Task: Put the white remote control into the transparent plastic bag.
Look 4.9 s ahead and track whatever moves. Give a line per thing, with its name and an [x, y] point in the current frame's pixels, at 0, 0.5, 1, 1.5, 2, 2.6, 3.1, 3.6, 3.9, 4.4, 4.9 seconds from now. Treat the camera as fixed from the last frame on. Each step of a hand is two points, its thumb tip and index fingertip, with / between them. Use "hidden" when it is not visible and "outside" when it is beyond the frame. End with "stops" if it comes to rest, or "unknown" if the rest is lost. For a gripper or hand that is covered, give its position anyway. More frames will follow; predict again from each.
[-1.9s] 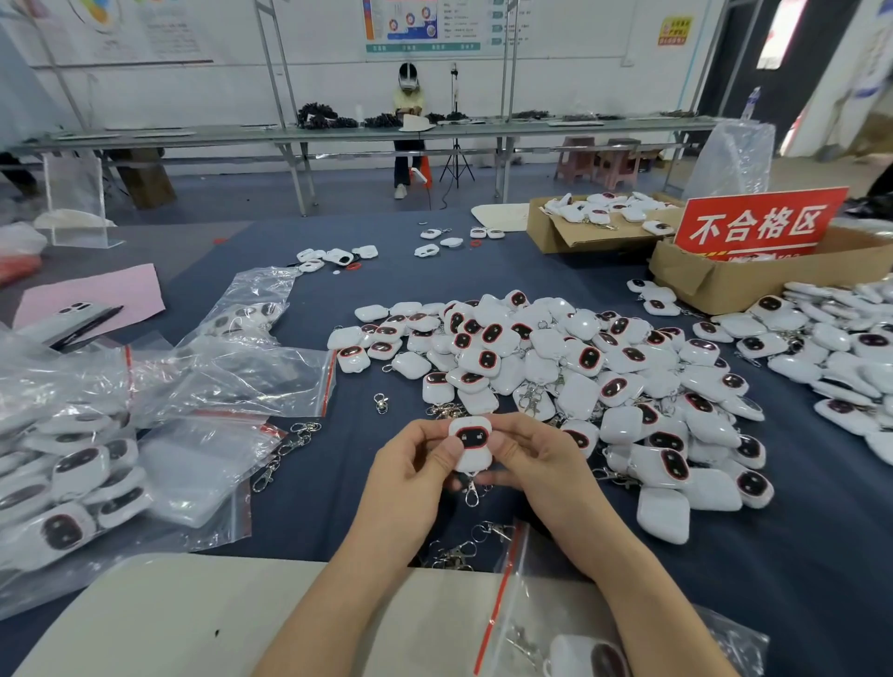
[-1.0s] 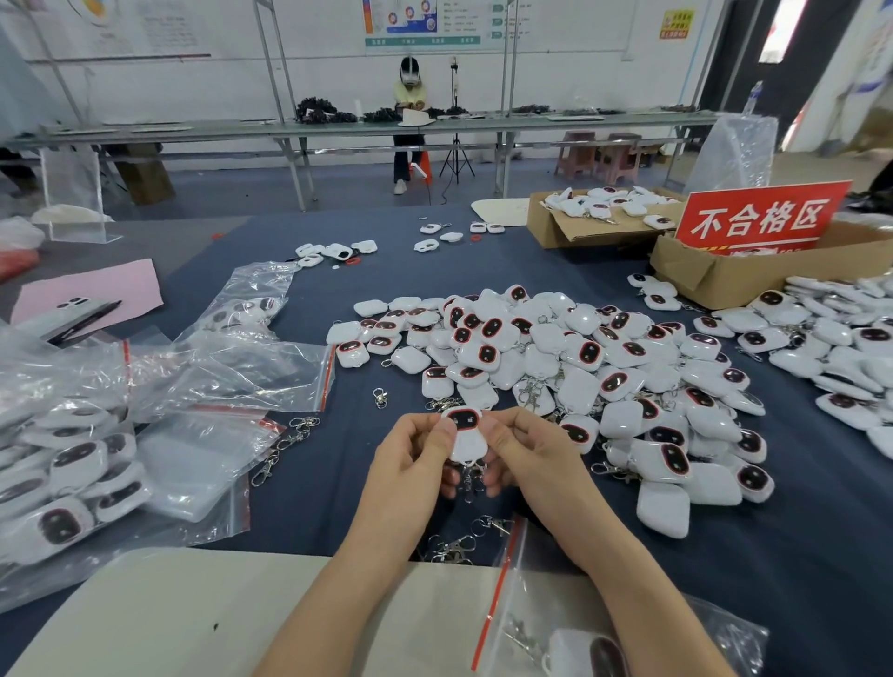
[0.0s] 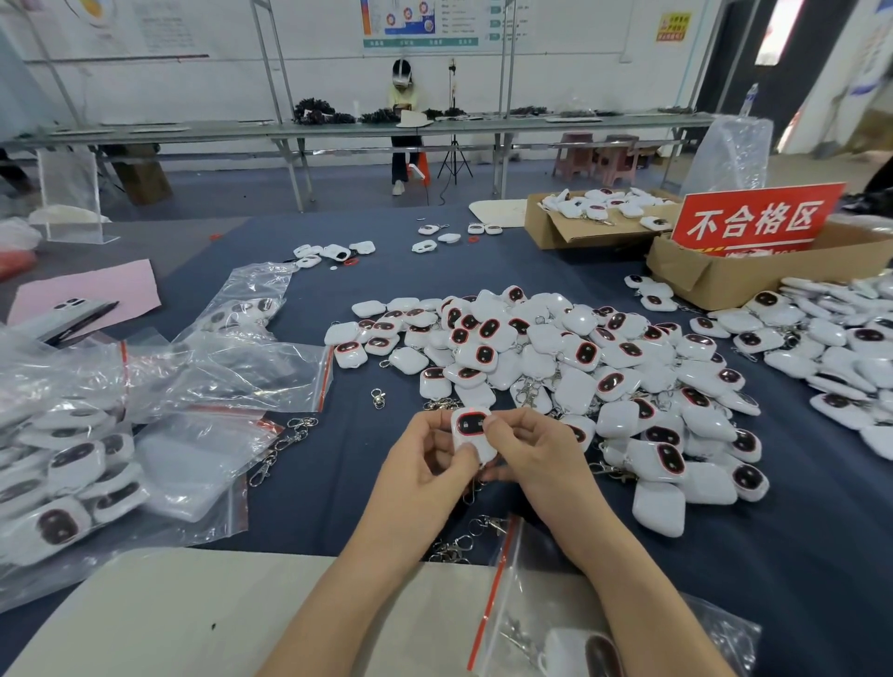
white remote control keychain: [473, 434] [467, 426] [451, 428] [474, 594] [529, 604] stops
white remote control keychain: [575, 431] [575, 431] [575, 431] [575, 431] [575, 431] [553, 428] [471, 442] [462, 442] stops
transparent zip bag with red seal: [579, 607] [579, 607] [579, 607] [585, 648] [580, 667] [547, 619] stops
left hand: [474, 442]/[472, 422] [474, 430]/[467, 417] [436, 429]/[436, 414] [450, 572]/[454, 566] [446, 555]/[485, 515] [399, 444]/[431, 429] [463, 434]/[479, 417] [451, 430]/[462, 423] [448, 437]/[461, 437] [450, 434]/[465, 432] [464, 455]/[471, 430]
right hand: [482, 420]/[475, 425] [482, 416]/[467, 411] [493, 412]/[471, 410] [510, 517]/[502, 523] [481, 516]/[480, 528] [549, 431]/[533, 405] [489, 430]/[463, 421] [476, 434]/[461, 408] [472, 436]/[461, 413] stops

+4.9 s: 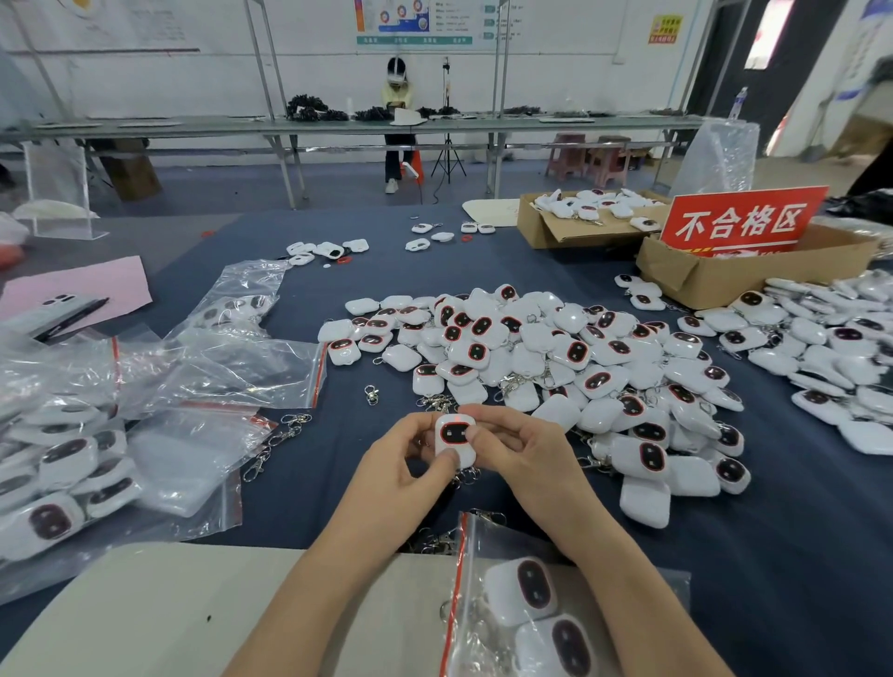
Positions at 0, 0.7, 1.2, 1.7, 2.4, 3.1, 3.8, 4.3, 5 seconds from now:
left hand: [457, 450]/[463, 425] [454, 445]/[461, 420] [456, 438]/[449, 411] [457, 443]/[455, 401] [440, 442]/[447, 437] [461, 445]/[461, 405] [446, 437]/[448, 392] [445, 431]/[439, 435] [446, 427]/[444, 416]
right hand: [467, 431]/[456, 412] [463, 433]/[453, 408] [458, 438]/[434, 408] [456, 440]/[459, 400] [456, 440]/[461, 433] [472, 414]/[463, 400] [453, 445]/[455, 391] [463, 423]/[459, 401] [459, 429]/[461, 414]

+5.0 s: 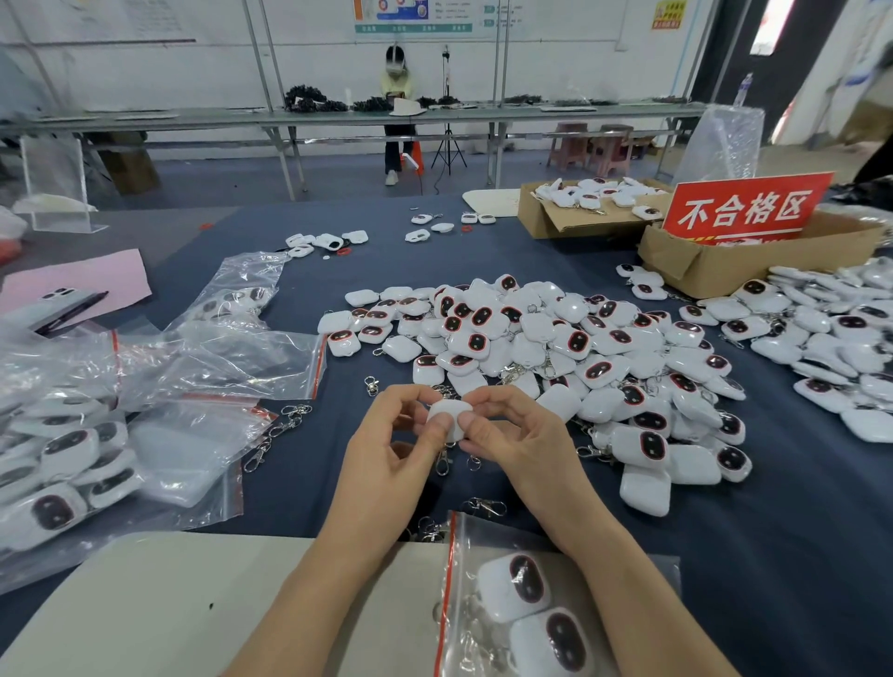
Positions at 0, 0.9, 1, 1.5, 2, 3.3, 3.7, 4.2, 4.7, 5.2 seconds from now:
white remote control keychain: [449, 420] [458, 415] [459, 410] [463, 421] [444, 410] [508, 644] stops
white remote control keychain: [467, 380] [467, 380] [467, 380] [467, 380] [467, 380] [467, 380] [467, 380] [461, 375] [456, 397] [449, 407]
left hand: [445, 416]/[444, 405] [461, 432]/[458, 382] [459, 433]/[463, 379] [454, 444]/[489, 411] [442, 422]/[441, 396] [378, 537]/[414, 492] [439, 427]/[428, 395] [468, 377]/[442, 390] [442, 393]/[459, 392] [441, 395]/[455, 404]
right hand: [459, 419]/[460, 404] [476, 405]/[469, 398] [476, 405]/[469, 394] [465, 420]/[460, 394] [474, 414]/[460, 393] [452, 465]/[444, 477] [495, 405]/[496, 368] [513, 395]/[502, 364] [469, 392]/[445, 384] [458, 399]/[440, 385]

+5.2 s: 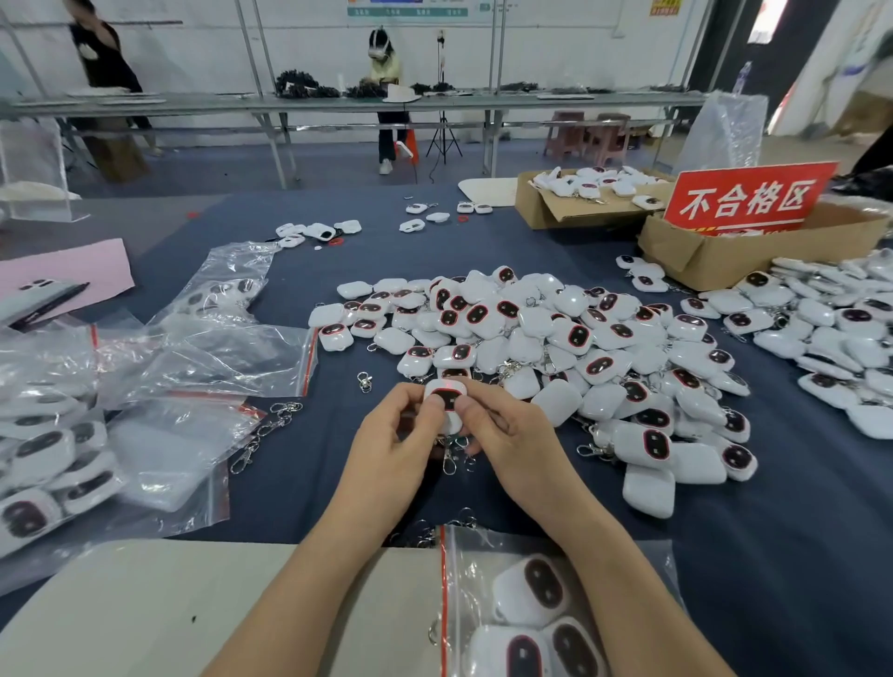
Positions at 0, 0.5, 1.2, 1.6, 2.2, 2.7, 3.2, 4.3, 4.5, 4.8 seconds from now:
left hand: [437, 392]/[452, 402] [445, 404]/[461, 395] [455, 412]/[461, 398] [444, 403]/[462, 397] [468, 409]/[452, 396] [454, 411]/[453, 376] [449, 403]/[450, 387] stops
right hand: [455, 397]/[436, 382] [464, 391]/[445, 379] [464, 392]/[443, 379] [474, 394]/[462, 381] [472, 392]/[451, 372] [469, 391]/[463, 376] [461, 409]/[459, 391] [465, 400]/[468, 401] stops

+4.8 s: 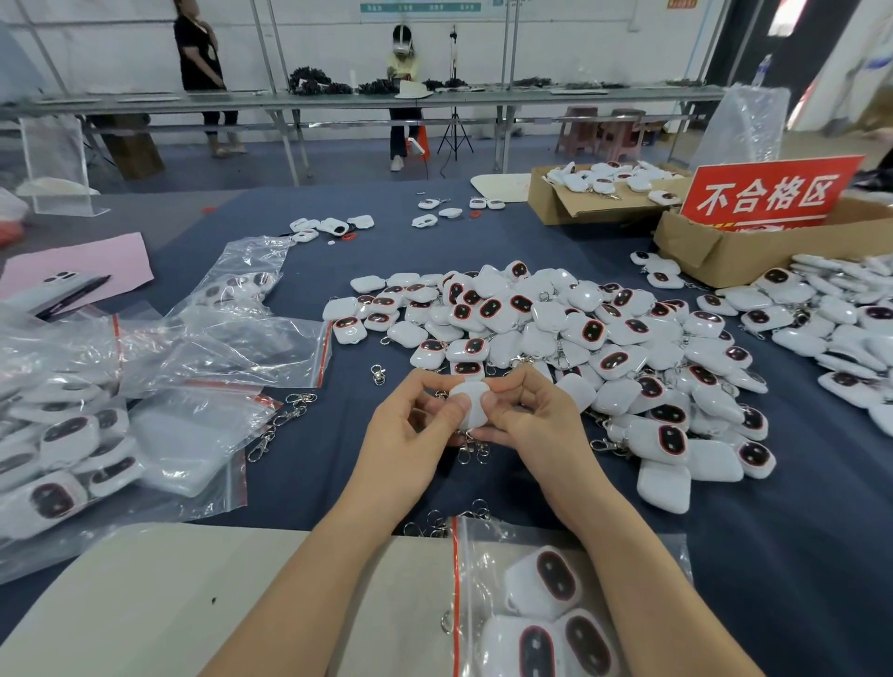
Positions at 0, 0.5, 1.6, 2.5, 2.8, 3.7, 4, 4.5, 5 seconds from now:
white remote control keychain: [469, 403] [470, 406] [470, 396] [466, 409] [468, 409] [469, 384] [470, 382] [479, 391] [464, 397]
left hand: [461, 398]/[466, 386] [461, 398]/[468, 384] [463, 403]/[470, 374] [452, 400]/[458, 400] [461, 390]/[456, 403] [460, 386]/[476, 358] [451, 382]/[468, 367] [463, 392]/[478, 385] [455, 411]/[463, 390]
right hand: [482, 399]/[484, 399] [483, 401]/[490, 403] [478, 404]/[485, 389] [475, 395]/[483, 404] [472, 384]/[477, 397] [475, 401]/[478, 374] [478, 392]/[481, 377] [481, 399]/[483, 397] [480, 404]/[480, 389]

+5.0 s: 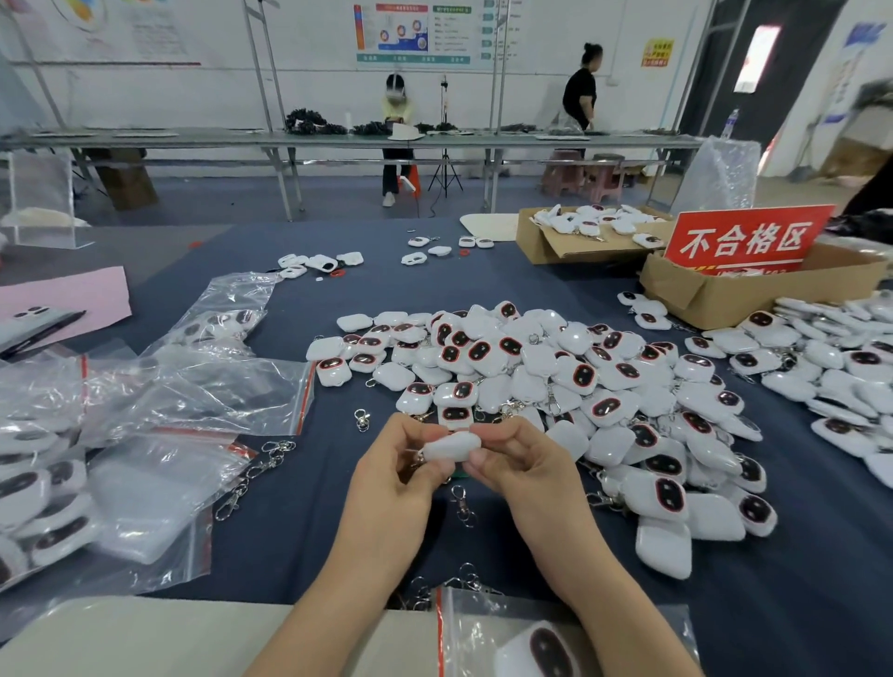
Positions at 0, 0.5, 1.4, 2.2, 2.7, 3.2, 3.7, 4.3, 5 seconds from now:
white remote control keychain: [452, 447] [439, 446] [493, 653] outside stops
white remote control keychain: [455, 415] [455, 415] [455, 415] [455, 415] [475, 419] [444, 432] [442, 435] [455, 450] [455, 448]
transparent zip bag with red seal: [540, 637] [540, 637] [541, 670] [534, 667] stops
left hand: [443, 463]/[451, 442] [434, 456]/[417, 413] outside [393, 511]/[403, 482] [475, 406]/[425, 396] [445, 440]/[426, 380] [434, 425]/[450, 406] [445, 439]/[462, 422] [454, 460]/[456, 419]
right hand: [469, 455]/[469, 439] [474, 431]/[458, 411] [444, 584]/[437, 594] [491, 464]/[490, 422] [492, 440]/[477, 431] [456, 440]/[449, 413] [460, 448]/[457, 424] [463, 438]/[454, 432] [468, 438]/[457, 432]

